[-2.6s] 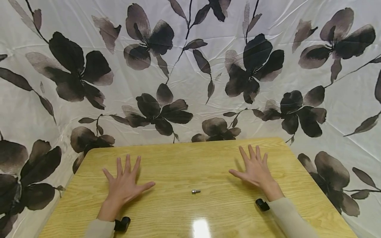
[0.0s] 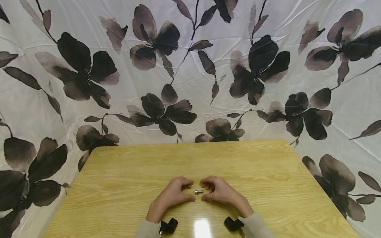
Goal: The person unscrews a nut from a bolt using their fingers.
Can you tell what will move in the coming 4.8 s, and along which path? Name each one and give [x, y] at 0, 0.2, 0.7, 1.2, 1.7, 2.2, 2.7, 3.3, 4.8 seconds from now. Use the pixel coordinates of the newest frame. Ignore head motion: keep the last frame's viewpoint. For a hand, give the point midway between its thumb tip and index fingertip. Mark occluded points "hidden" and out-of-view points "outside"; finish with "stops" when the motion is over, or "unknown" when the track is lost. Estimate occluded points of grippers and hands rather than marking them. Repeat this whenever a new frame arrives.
silver metal bolt: [199, 192] [199, 192] [199, 192] [200, 190] [198, 179] [198, 168] [197, 162] stops
silver hex nut: [198, 192] [198, 192] [198, 193] [198, 190] [197, 179] [197, 168] [196, 162] stops
left hand: [190, 189] [191, 190] [192, 192] [192, 188] [190, 178] [190, 167] [190, 161] stops
right hand: [195, 189] [195, 189] [196, 191] [195, 189] [195, 179] [195, 168] [195, 162] stops

